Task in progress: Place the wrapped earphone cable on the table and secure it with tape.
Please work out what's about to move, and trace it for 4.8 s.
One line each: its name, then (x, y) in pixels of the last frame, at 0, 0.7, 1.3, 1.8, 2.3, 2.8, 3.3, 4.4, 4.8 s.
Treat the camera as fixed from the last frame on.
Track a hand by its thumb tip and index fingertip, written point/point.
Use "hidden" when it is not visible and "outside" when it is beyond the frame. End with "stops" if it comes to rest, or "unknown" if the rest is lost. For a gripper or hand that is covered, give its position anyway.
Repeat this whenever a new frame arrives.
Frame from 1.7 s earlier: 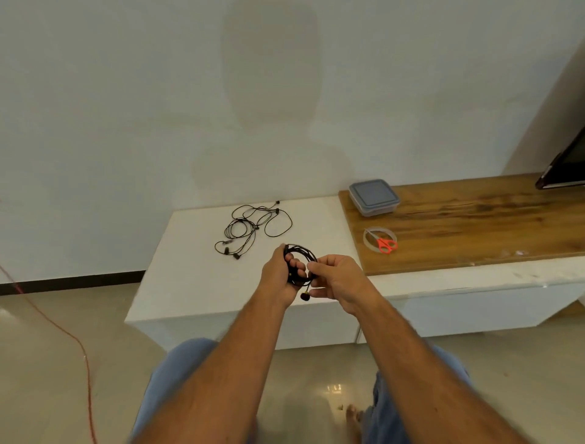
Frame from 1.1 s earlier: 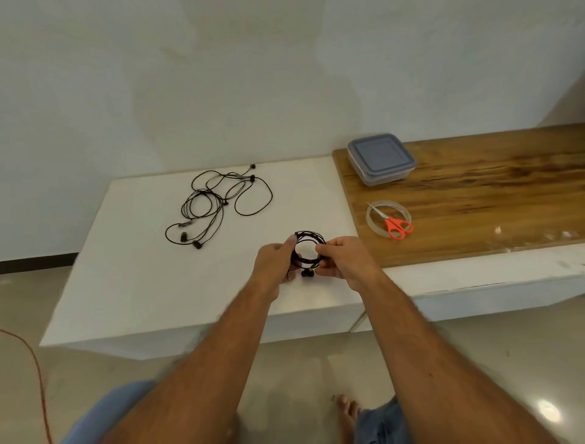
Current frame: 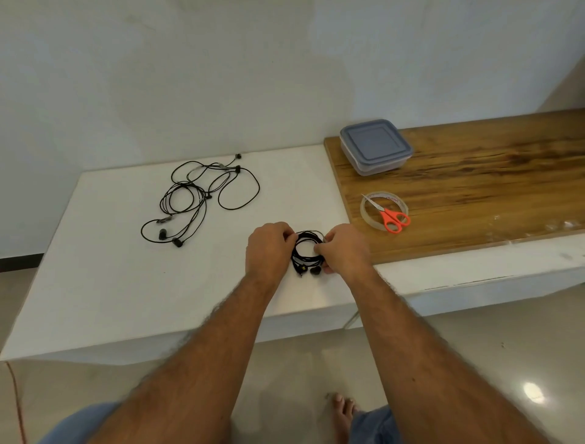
left hand: (293, 233)/(293, 237) (296, 233)/(295, 236) (299, 239)/(294, 241) (300, 243)/(303, 239) (317, 249)/(305, 246) (316, 251)/(304, 246) (317, 252)/(304, 243) (318, 249)/(303, 246) (326, 264)/(310, 249)
right hand: (318, 247)/(322, 254) (319, 244)/(327, 248) (321, 247)/(328, 251) (322, 250)/(328, 253) (321, 248)/(326, 252) (329, 255)/(336, 258) (326, 266)/(337, 269) (315, 247)/(328, 259) (324, 251)/(329, 258)

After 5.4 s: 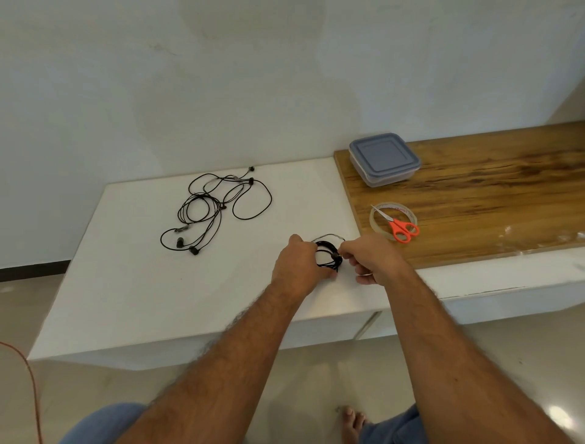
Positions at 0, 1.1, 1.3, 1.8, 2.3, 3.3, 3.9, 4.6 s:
left hand: (337, 272)/(318, 255) (337, 274)/(316, 262) (338, 274)/(321, 250) (339, 271)/(321, 241) (334, 264)/(313, 238) (319, 253)/(316, 243) (320, 252)/(314, 246) (318, 244)/(314, 239)
right hand: (343, 254)/(346, 258) (322, 263)/(348, 269) (335, 245)/(349, 262) (332, 240)/(346, 258) (335, 252)/(342, 261) (340, 252)/(338, 253) (341, 253)/(341, 256) (339, 245)/(346, 254)

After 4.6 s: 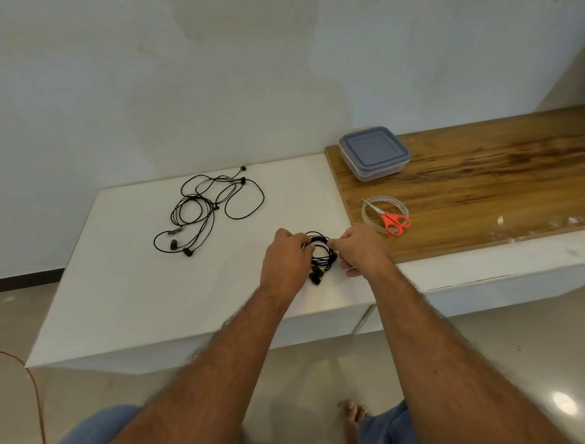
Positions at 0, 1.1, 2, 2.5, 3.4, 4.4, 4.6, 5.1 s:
right hand: (331, 240)/(339, 249) (335, 252)/(331, 247) (341, 249)/(335, 245) (343, 249)/(340, 240) (333, 237)/(340, 248) (335, 250)/(337, 258) (337, 252)/(337, 257) (333, 240)/(338, 251)

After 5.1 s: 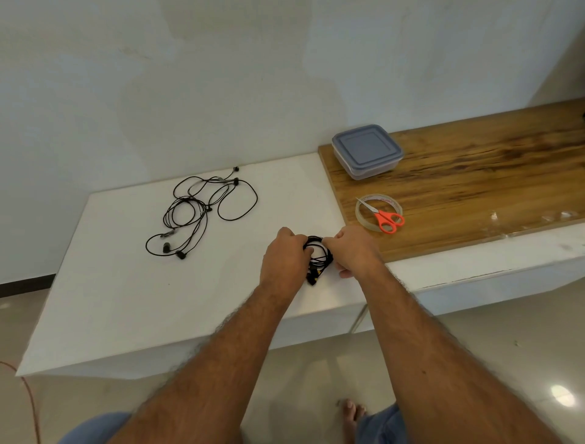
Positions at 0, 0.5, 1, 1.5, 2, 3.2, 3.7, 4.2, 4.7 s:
coiled black earphones: (317, 255) (316, 254) (315, 255) (316, 256) (314, 256) (306, 236) (301, 251) (303, 255) (307, 255)
left hand: (307, 242)/(303, 242) (293, 238)/(298, 231) (293, 236)/(296, 229) (302, 238)/(302, 230) (304, 239)/(305, 239) (296, 232)/(302, 232) (284, 258)/(294, 257) (288, 265)/(297, 257) (293, 266)/(300, 261)
right hand: (327, 239)/(333, 251) (335, 239)/(335, 244) (340, 239)/(337, 245) (329, 240)/(334, 250) (323, 245)/(333, 243) (311, 235)/(315, 229) (314, 261)/(307, 259) (312, 270)/(303, 256) (313, 233)/(326, 240)

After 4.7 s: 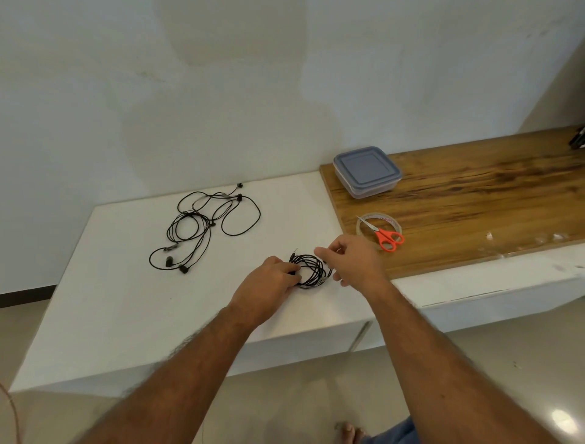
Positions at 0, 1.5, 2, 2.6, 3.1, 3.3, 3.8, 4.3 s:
left hand: (295, 282)/(301, 278) (296, 277)/(302, 277) (293, 279)/(300, 281) (293, 277)/(299, 281) (293, 278)/(299, 276) (293, 277)/(299, 269) (294, 262)/(298, 253) (331, 237)/(332, 230)
right hand: (315, 250)/(328, 257) (324, 258)/(334, 261) (313, 255)/(308, 251) (307, 256)/(307, 261) (310, 249)/(308, 256) (311, 247)/(312, 255) (356, 232)/(352, 233) (379, 239)/(381, 235)

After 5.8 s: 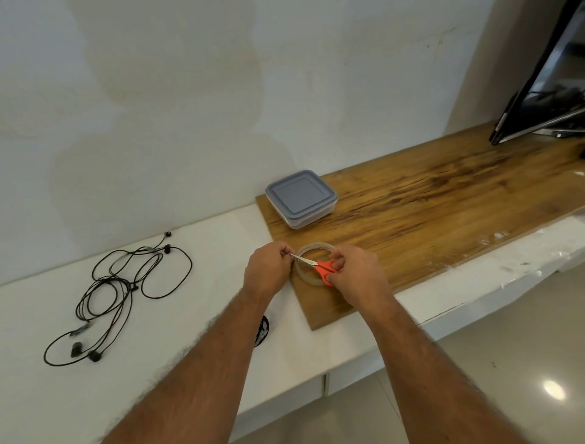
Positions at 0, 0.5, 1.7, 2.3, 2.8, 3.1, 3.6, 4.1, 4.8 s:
orange-handled scissors: (319, 267) (322, 262) (326, 322) (319, 308) (318, 294) (320, 288) (320, 280) (310, 271) (312, 273)
strip of clear tape: hidden hidden (295, 296) (293, 293) (289, 279) hidden hidden hidden hidden
left hand: (289, 253)/(296, 255) (267, 275)/(270, 279) (283, 302)/(283, 301) (281, 302)/(280, 304) (278, 292)/(273, 301) (271, 289)/(272, 292) (251, 287)/(256, 293) (235, 286)/(240, 294) (227, 300)/(232, 307)
right hand: (325, 273)/(330, 256) (323, 268)/(331, 262) (321, 313)/(318, 330) (312, 304)/(311, 315) (317, 298)/(314, 298) (318, 290)/(320, 285) (319, 280)/(325, 274) (317, 258)/(324, 257) (318, 266)/(320, 258)

